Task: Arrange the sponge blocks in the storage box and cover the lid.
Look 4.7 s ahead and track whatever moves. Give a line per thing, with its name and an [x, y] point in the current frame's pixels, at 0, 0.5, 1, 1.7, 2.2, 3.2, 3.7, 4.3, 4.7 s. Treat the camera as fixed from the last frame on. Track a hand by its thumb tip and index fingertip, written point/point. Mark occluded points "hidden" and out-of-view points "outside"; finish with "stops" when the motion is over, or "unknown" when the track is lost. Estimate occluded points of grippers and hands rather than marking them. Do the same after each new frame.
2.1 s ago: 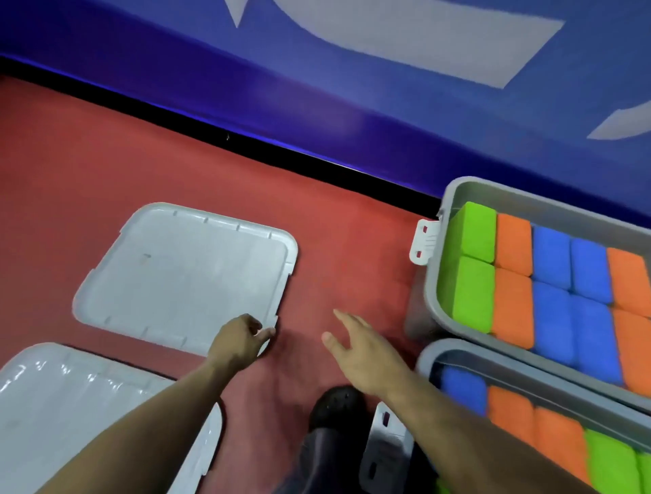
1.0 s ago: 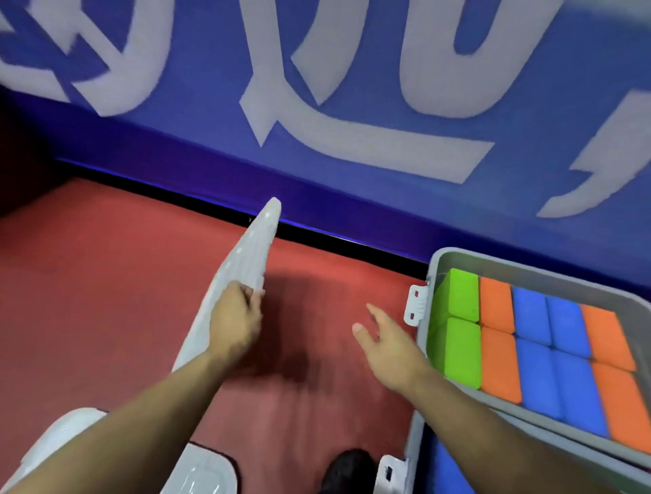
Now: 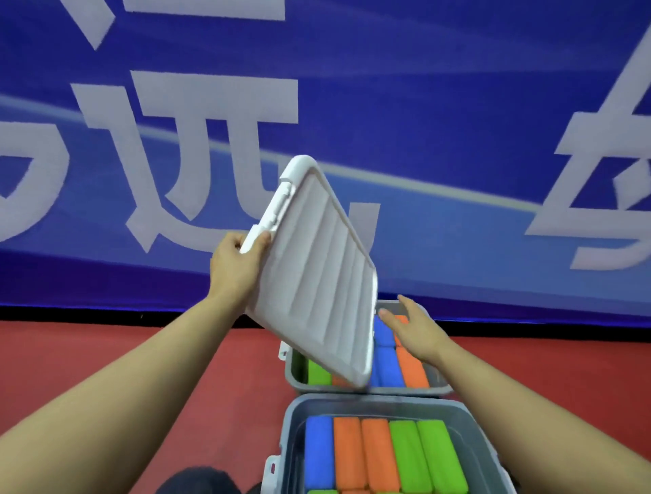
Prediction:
light grey plastic box lid: [317, 273] [372, 315] [366, 345] [362, 349] [362, 350] [364, 350] [367, 343] stops
left hand: [265, 231]/[257, 244] [309, 300]/[312, 308] [300, 345]/[296, 343] [301, 348]/[280, 356] [300, 355]/[289, 357] [297, 350]/[285, 341] [300, 343]/[286, 335] [233, 389]/[218, 385] [147, 459]/[131, 465]
right hand: [378, 310]/[396, 294] [437, 346]/[453, 351] [425, 369]/[454, 367] [429, 357]/[448, 356] [426, 359]/[449, 359] [427, 357]/[440, 342] [419, 349]/[428, 336] [333, 381]/[336, 355] [248, 408]/[250, 382]

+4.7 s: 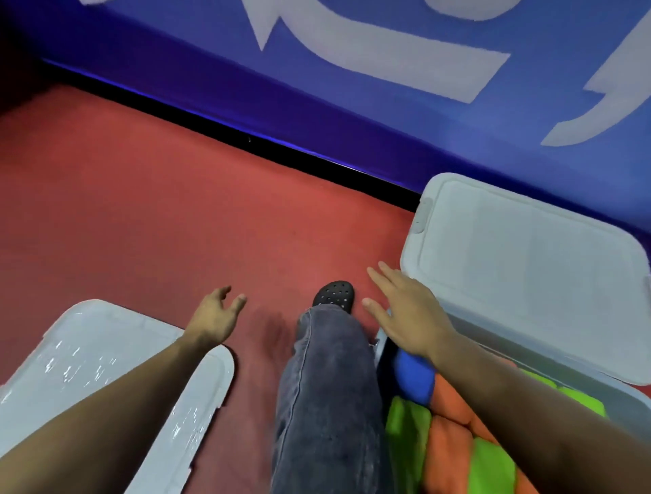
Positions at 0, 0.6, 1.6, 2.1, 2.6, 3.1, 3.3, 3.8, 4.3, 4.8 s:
light grey plastic box lid: [97, 407] [124, 383] [167, 299] [291, 209] hidden hidden hidden outside outside outside
left hand: [245, 295]/[230, 291] [241, 345]/[229, 366] [235, 226]/[226, 243] [234, 93]/[229, 130] unknown
right hand: [364, 297]/[370, 264] [319, 293]/[323, 271] [350, 250]/[355, 223] [440, 197]/[451, 149] outside outside outside outside outside [634, 472]/outside

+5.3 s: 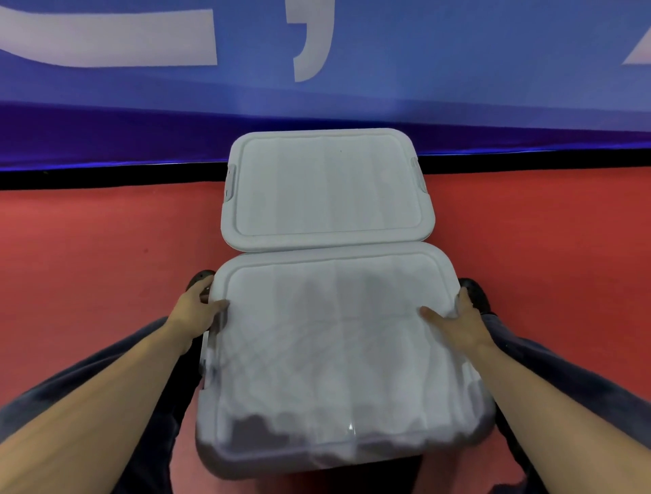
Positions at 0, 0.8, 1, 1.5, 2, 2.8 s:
light grey plastic box lid: [341, 351] [341, 345] [341, 346] [342, 345] [339, 345] [326, 339]
left hand: [227, 302]/[213, 278] [233, 304]/[215, 319] [236, 313]/[212, 317] [233, 313]/[217, 320] [261, 332]/[205, 315] [253, 324]/[211, 318]
right hand: [416, 306]/[464, 289] [422, 311]/[469, 295] [424, 312]/[478, 309] [428, 315]/[483, 309] [420, 320]/[468, 299] [408, 316]/[449, 295]

